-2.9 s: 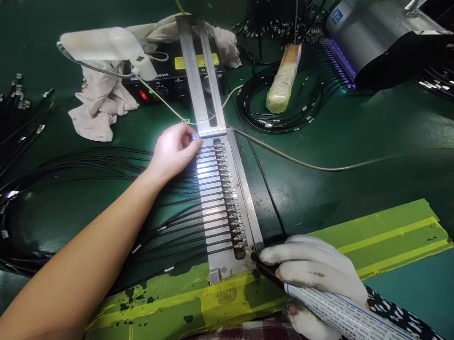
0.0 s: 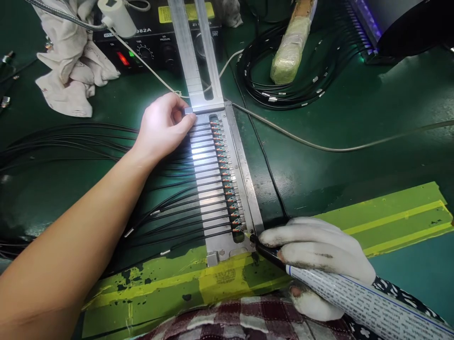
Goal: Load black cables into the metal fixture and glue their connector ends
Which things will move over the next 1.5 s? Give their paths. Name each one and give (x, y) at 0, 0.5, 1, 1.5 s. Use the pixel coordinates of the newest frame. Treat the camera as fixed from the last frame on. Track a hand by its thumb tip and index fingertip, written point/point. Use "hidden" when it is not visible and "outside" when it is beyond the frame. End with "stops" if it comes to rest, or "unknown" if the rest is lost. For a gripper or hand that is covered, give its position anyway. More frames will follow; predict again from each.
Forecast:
glue dispenser syringe with printed white wrap: (340, 294) (340, 292) (341, 289) (425, 251)
right hand: (295, 289)/(281, 264) (292, 284)/(278, 262) (291, 286)/(279, 260) (357, 236)/(328, 219)

